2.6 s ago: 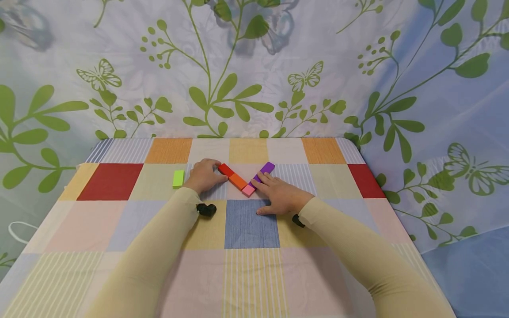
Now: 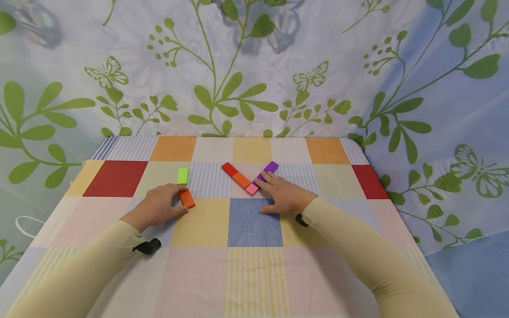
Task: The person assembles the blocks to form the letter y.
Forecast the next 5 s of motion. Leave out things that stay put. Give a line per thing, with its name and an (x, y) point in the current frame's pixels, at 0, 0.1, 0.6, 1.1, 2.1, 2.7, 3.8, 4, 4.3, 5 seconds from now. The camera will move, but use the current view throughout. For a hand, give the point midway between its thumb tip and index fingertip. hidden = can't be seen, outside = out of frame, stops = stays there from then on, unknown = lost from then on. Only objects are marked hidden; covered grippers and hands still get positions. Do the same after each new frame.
orange block: (187, 199) (187, 199) (187, 199) (195, 199) (225, 204) (239, 208) (243, 203) stops
left hand: (189, 200) (190, 200) (190, 199) (197, 200) (228, 205) (242, 208) (247, 204) stops

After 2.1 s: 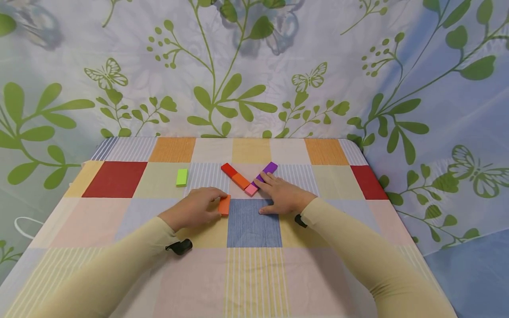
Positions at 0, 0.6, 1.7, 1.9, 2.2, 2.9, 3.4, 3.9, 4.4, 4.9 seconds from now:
orange block: (224, 205) (238, 209) (242, 204) stops
left hand: (228, 206) (242, 209) (246, 205) (246, 204) (246, 202) (246, 201) (246, 202) (247, 201) (235, 194) (196, 176)

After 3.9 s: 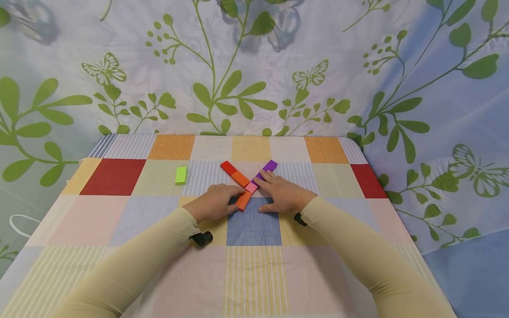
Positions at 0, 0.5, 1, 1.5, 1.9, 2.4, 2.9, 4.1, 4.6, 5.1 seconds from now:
lime green block: (181, 175) (181, 175) (181, 175) (181, 175) (181, 175) (181, 175) (181, 175) (181, 174) (185, 179) (201, 193)
left hand: (247, 200) (234, 192) (195, 174) (183, 174) (184, 176) (184, 176) (184, 176) (183, 176) (187, 180) (204, 194)

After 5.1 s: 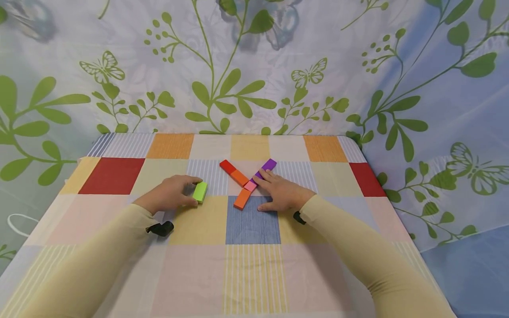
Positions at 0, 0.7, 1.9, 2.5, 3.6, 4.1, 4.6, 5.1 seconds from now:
lime green block: (200, 192) (223, 213) (230, 218) stops
left hand: (203, 193) (226, 214) (233, 219) (235, 217) stops

